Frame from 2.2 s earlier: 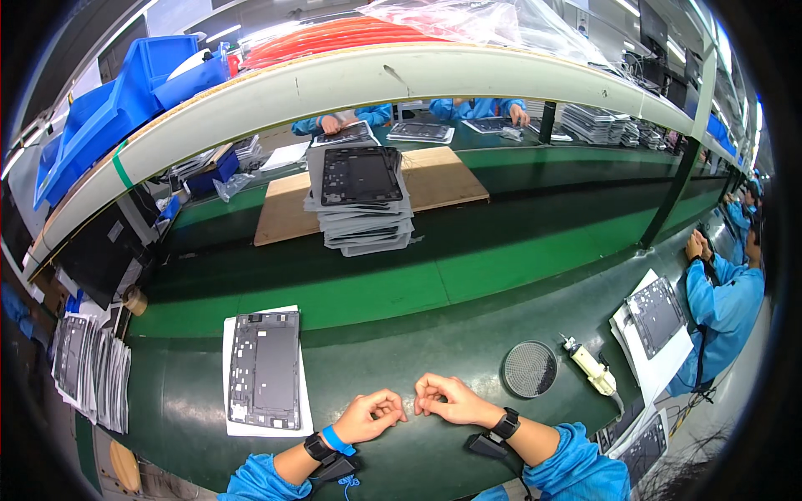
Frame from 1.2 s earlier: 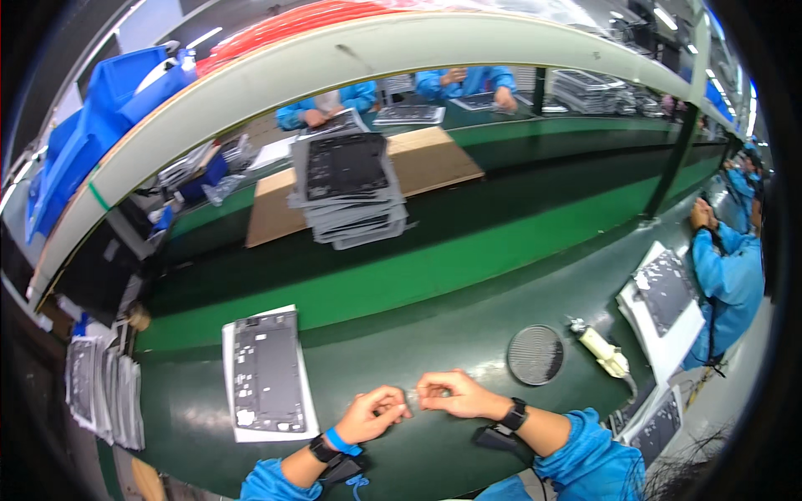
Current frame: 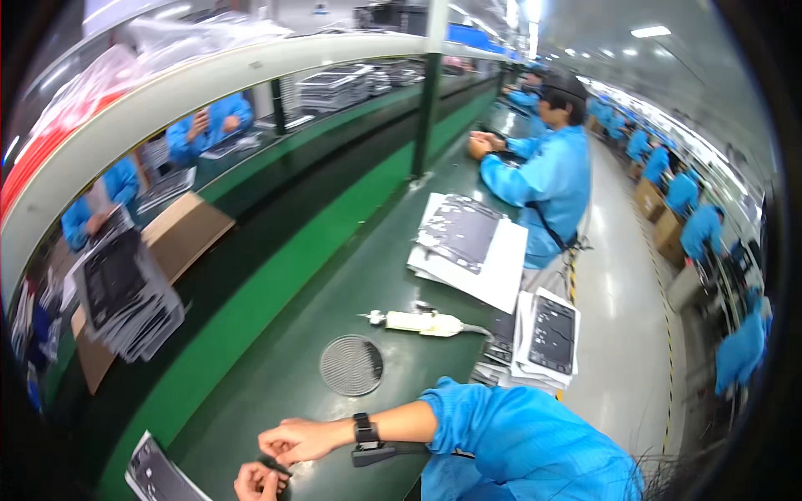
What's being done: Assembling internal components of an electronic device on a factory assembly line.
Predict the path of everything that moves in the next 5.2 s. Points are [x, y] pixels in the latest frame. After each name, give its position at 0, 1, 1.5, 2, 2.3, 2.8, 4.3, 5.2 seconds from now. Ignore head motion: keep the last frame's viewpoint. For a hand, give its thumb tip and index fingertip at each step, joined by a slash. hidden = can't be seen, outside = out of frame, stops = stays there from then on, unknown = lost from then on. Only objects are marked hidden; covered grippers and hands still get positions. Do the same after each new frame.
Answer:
left hand: [273, 472]/[270, 468] [286, 467]/[282, 464] [289, 462]/[287, 459] [290, 464]/[288, 460] stops
right hand: [283, 461]/[281, 455] [288, 453]/[287, 449] [290, 447]/[290, 442] [296, 450]/[293, 446] [297, 447]/[294, 445] [294, 454]/[292, 449] stops

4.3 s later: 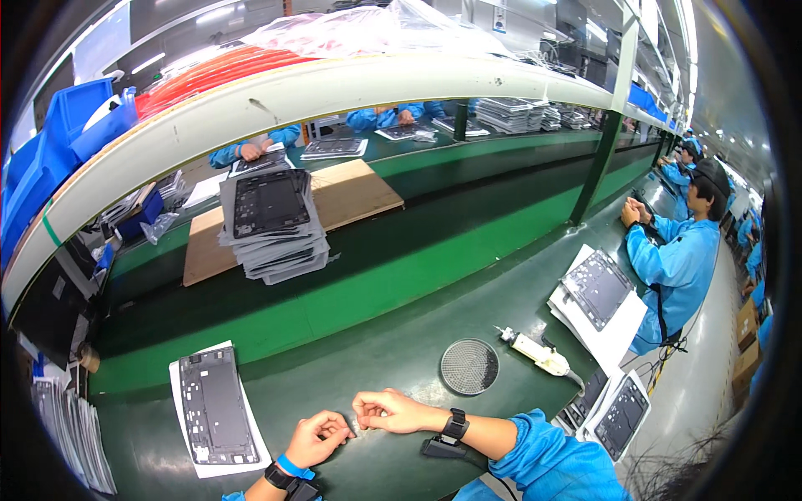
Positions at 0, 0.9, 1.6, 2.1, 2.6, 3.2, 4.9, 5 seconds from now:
left hand: [347, 430]/[344, 426] [348, 432]/[348, 429] [349, 434]/[349, 429] [350, 432]/[349, 428] [348, 430]/[348, 426] [332, 419]/[333, 416] outside outside
right hand: [361, 422]/[363, 416] [364, 423]/[365, 417] [364, 422]/[364, 418] [364, 422]/[364, 418] [594, 378]/[590, 361] [609, 430]/[622, 418] [613, 414]/[629, 408] [611, 417]/[628, 410]

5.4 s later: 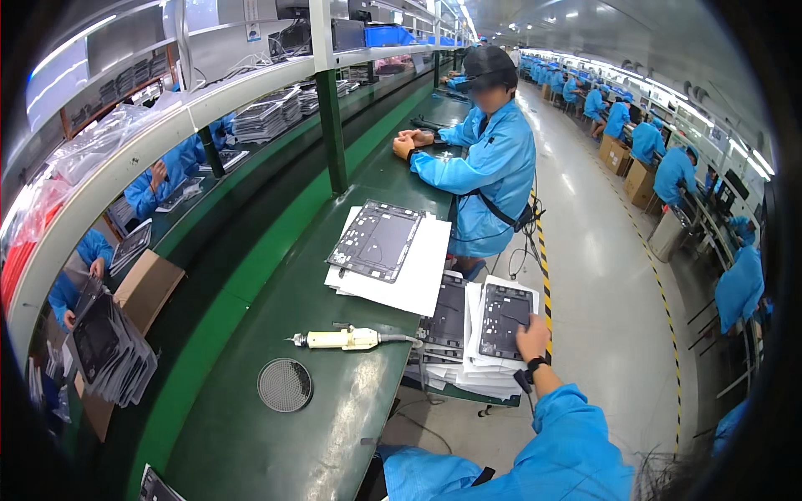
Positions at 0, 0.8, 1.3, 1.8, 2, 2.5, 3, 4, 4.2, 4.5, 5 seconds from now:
dark tablet chassis with white liner sheet: [506, 321] [506, 321] [505, 316] [510, 318] [516, 325] [494, 369] [322, 468] [284, 482] stops
left hand: outside outside [394, 491]/[394, 483] [439, 446]/[439, 431] [446, 400]/[454, 394] [472, 404]/[461, 382] outside [293, 494]/[273, 471] [291, 481]/[264, 453] [291, 477]/[264, 451] [294, 475]/[270, 452]
right hand: [518, 326]/[529, 320] [500, 360]/[502, 349] [507, 353]/[505, 348] [511, 346]/[510, 342] [513, 353]/[512, 346] [518, 403]/[523, 385] [375, 458]/[380, 463] [365, 398]/[364, 391] [404, 360]/[397, 349] [414, 329]/[402, 325] [418, 314]/[406, 304]

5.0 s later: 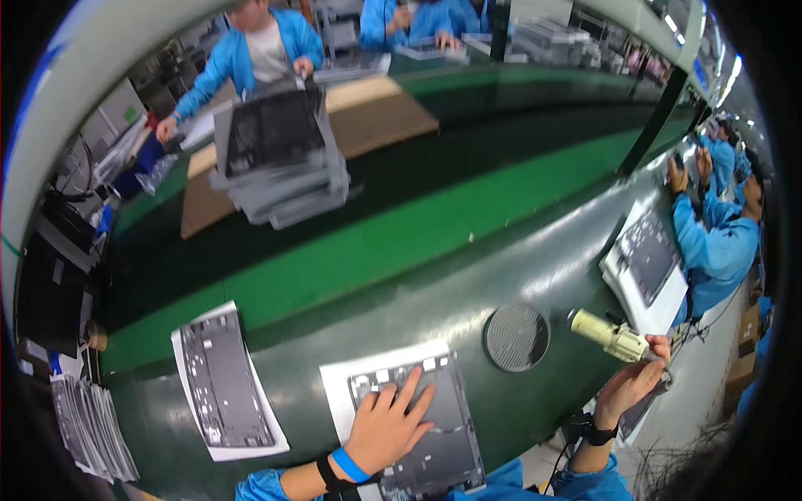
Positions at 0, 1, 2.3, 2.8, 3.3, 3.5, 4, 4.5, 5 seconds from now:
dark tablet chassis with white liner sheet: [420, 426] [415, 416] [320, 256] [247, 93] [283, 118] stops
cream electric screwdriver: [610, 337] [588, 327] stops
left hand: [427, 424]/[428, 389] [369, 460]/[371, 433] [251, 313]/[255, 288] [200, 139]/[199, 149] [155, 172]/[134, 158] [169, 250]/[175, 246] outside [357, 439]/[376, 436] [331, 449]/[351, 448]
right hand: [660, 361]/[657, 343] [507, 415]/[484, 391] [391, 352]/[375, 335] [376, 383]/[367, 366] [372, 391]/[364, 381] [395, 376]/[391, 371] [404, 376]/[398, 375] [385, 379]/[377, 376] [389, 388]/[382, 383]

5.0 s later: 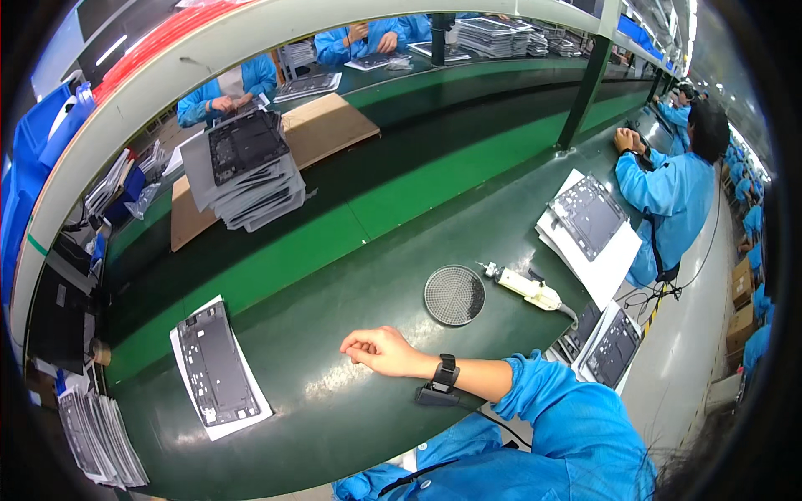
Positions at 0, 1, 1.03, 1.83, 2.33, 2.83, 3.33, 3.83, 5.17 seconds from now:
left hand: [317, 432]/[337, 432] [304, 490]/[328, 493] [303, 492]/[327, 495] outside outside outside outside/[325, 500] [326, 347]/[328, 350] [341, 353]/[340, 358]
right hand: [349, 353]/[344, 351] [427, 485]/[406, 477] [417, 488]/[396, 479] [482, 467]/[468, 462] [410, 496]/[394, 483] [488, 474]/[477, 467] [473, 472]/[459, 462] [333, 328]/[331, 326] [343, 350]/[336, 344]

